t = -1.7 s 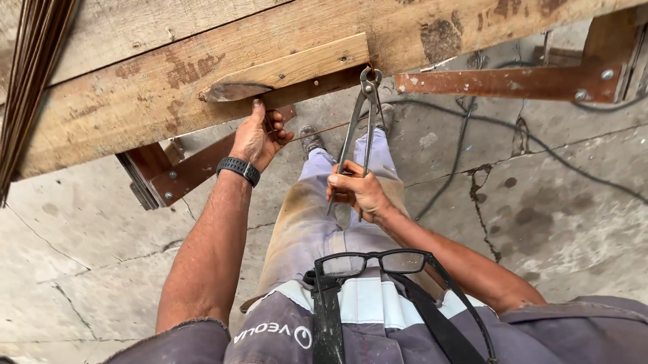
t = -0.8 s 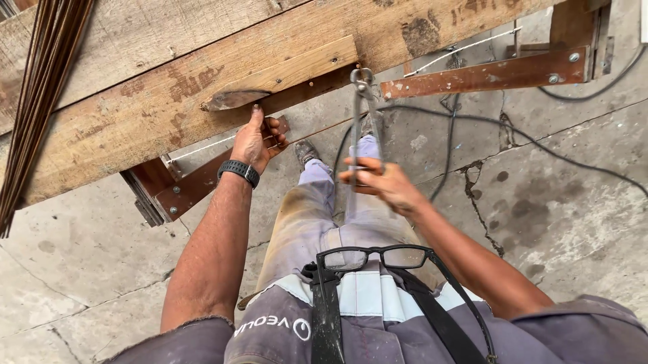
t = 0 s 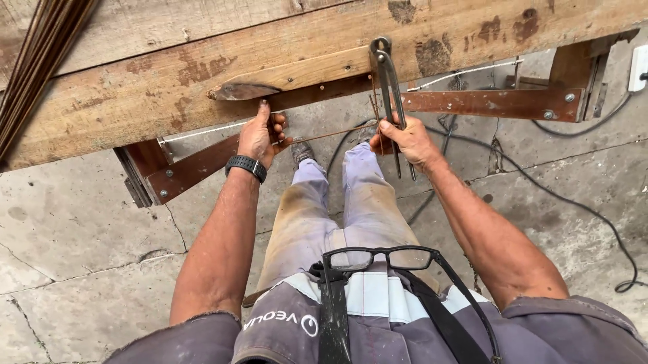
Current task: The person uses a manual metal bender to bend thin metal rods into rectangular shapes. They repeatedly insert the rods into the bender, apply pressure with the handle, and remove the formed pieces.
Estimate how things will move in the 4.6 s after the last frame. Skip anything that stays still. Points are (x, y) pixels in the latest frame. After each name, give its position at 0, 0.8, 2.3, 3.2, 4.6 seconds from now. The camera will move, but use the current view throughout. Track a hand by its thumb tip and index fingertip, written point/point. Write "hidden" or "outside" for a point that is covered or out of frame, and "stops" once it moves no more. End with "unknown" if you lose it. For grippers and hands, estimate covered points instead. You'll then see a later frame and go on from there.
long steel pincers: (390, 96) (360, 68) (448, 96) (412, 114) (406, 151)
thin rusty rod bent into a rectangle: (329, 113) (357, 127) (351, 131) (351, 132) (355, 117)
left hand: (263, 100)/(283, 120) (329, 96)/(342, 109) (320, 95)/(332, 108) (323, 95)/(334, 107) (351, 182)/(347, 174)
right hand: (378, 122)/(377, 128) (396, 77)/(390, 84) (454, 100)/(442, 105) (419, 154)/(423, 146) (411, 166)/(414, 174)

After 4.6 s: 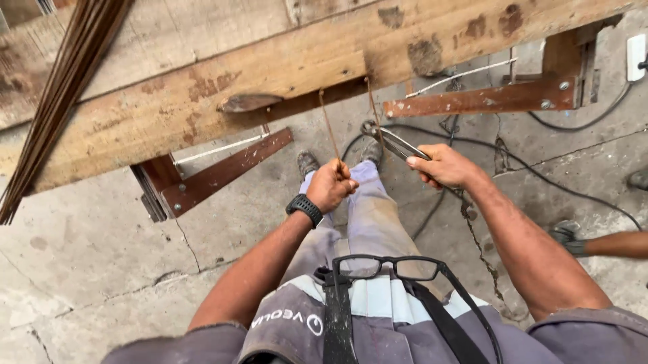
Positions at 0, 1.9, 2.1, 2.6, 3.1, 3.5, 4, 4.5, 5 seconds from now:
long steel pincers: (405, 150) hidden hidden (455, 232) (412, 290) (444, 237) (434, 236) (404, 229) (405, 236)
thin rusty rod bent into a rectangle: (354, 123) outside stops
thin rusty metal rod: hidden hidden hidden hidden hidden (75, 88) (60, 42) (228, 104) (229, 116)
left hand: (354, 184)/(351, 177) (507, 135)/(497, 127) (377, 152)/(374, 144) (64, 104)/(60, 95) (81, 98)/(56, 83) (66, 104)/(65, 94) (72, 76)/(67, 51) (236, 116)/(239, 110) (238, 119)/(222, 108)

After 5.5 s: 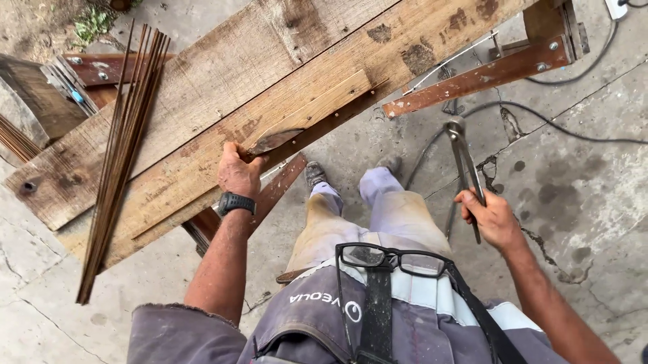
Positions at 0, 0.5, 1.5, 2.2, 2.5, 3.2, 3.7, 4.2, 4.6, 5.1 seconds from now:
long steel pincers: (467, 174) (443, 105) (423, 111) (359, 151) (371, 143) (420, 102) (386, 85) (449, 70) (435, 45) (427, 25)
thin rusty metal rod: (258, 159) (260, 157) (258, 163) (263, 157) (260, 157) (249, 125) (297, 92) (341, 117) (392, 99) (392, 82)
left hand: (265, 159)/(244, 155) (262, 161)/(245, 153) (264, 165)/(245, 158) (265, 161)/(245, 154) (266, 159)/(245, 153) (238, 140)/(235, 139) (348, 111)/(352, 108) (276, 157)/(281, 146) (289, 154)/(303, 159) (293, 142)/(309, 149)
right hand: (465, 193)/(460, 203) (461, 112)/(449, 114) (444, 139)/(443, 132) (335, 172)/(338, 171) (354, 169)/(357, 171) (425, 125)/(401, 112) (384, 109)/(379, 110) (453, 96)/(461, 97) (448, 65)/(455, 67) (434, 52)/(439, 45)

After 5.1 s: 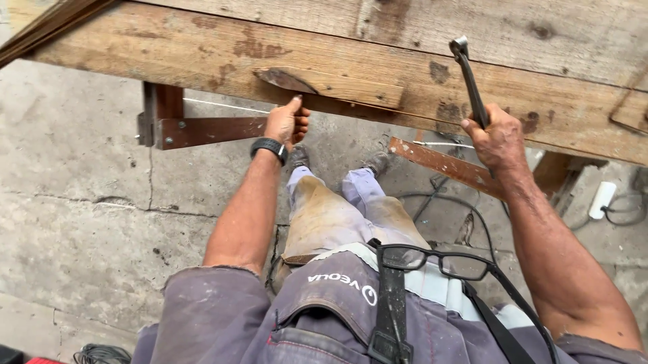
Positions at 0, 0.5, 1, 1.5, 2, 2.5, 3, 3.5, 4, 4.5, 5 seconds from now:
long steel pincers: (476, 96) (466, 105) (448, 148) (444, 144) (446, 142) (444, 142) (428, 156) (373, 164) (355, 153) (357, 154) (398, 174)
thin rusty metal rod: (415, 117) (426, 118) (434, 120) (434, 121) (433, 120) (430, 120) (422, 127) (393, 139) (381, 142) (384, 143) (388, 140)
right hand: (464, 122)/(471, 120) (464, 124)/(472, 128) (454, 153)/(445, 157) (450, 153)/(442, 161) (454, 145)/(452, 161) (451, 148)/(457, 168) (437, 202)/(444, 192) (340, 200)/(346, 196) (311, 176)/(319, 174) (323, 176)/(326, 167) (374, 191)/(376, 191)

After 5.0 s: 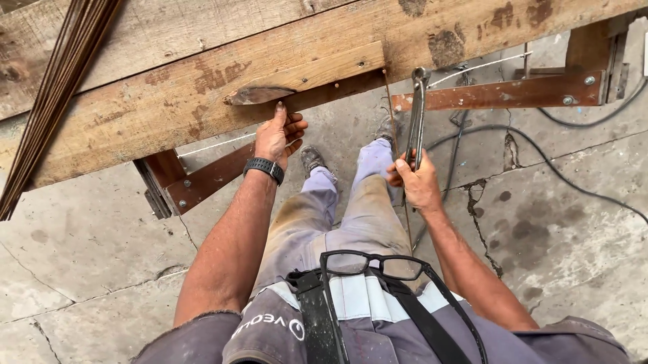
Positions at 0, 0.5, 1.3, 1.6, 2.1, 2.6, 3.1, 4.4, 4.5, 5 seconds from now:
long steel pincers: (416, 131) (437, 100) (415, 30) (457, 48) (454, 93) (451, 84) (426, 120) (364, 136) (371, 138) (417, 129)
thin rusty metal rod: (390, 101) (373, 84) (383, 72) (386, 71) (384, 71) (383, 73) (379, 78) (379, 82) stops
left hand: (277, 103)/(298, 116) (284, 130)/(303, 138) (335, 110)/(344, 122) (332, 95)/(349, 107) (330, 93)/(348, 105) (329, 93)/(348, 106) (332, 89)/(351, 103) (336, 104)/(348, 132) (336, 108)/(348, 133) (346, 120)/(351, 127)
right hand: (399, 159)/(401, 158) (431, 138)/(438, 145) (426, 55)/(438, 53) (482, 76)/(483, 84) (493, 104)/(472, 111) (490, 83)/(482, 103) (446, 167)/(441, 166) (338, 176)/(332, 168) (352, 184)/(341, 169) (403, 175)/(405, 170)

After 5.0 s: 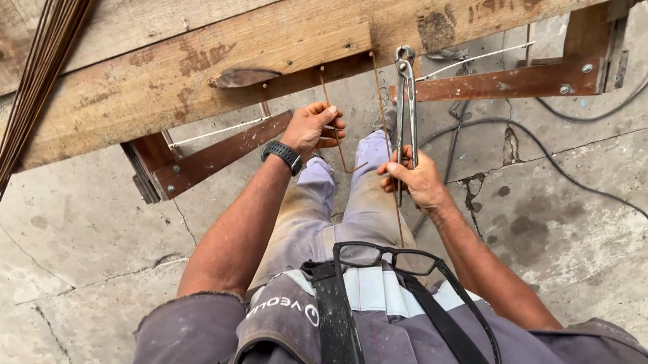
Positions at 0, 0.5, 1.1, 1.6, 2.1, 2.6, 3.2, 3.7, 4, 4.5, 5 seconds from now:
long steel pincers: (406, 116) (423, 82) (406, 1) outside outside (443, 76) (435, 72) (387, 120) (358, 121) (352, 119) (423, 103)
thin rusty metal rod: (373, 66) (352, 81) (324, 89) (327, 88) (326, 89) (330, 93) stops
left hand: (335, 106)/(340, 114) (288, 90)/(290, 77) (258, 94)/(277, 120) (262, 97)/(281, 122) (267, 94)/(286, 108) (262, 93)/(286, 110) (261, 94)/(285, 109) (263, 88)/(292, 104) (260, 88)/(293, 105) (259, 88)/(295, 105) (262, 91)/(284, 110)
right hand: (391, 162)/(394, 157) (430, 156)/(435, 143) (420, 47)/(424, 37) (417, 38)/(423, 25) (448, 30)/(458, 36) (484, 86)/(462, 96) (475, 90)/(485, 101) (378, 175)/(379, 173) (330, 169)/(333, 167) (320, 162)/(323, 159) (400, 141)/(397, 142)

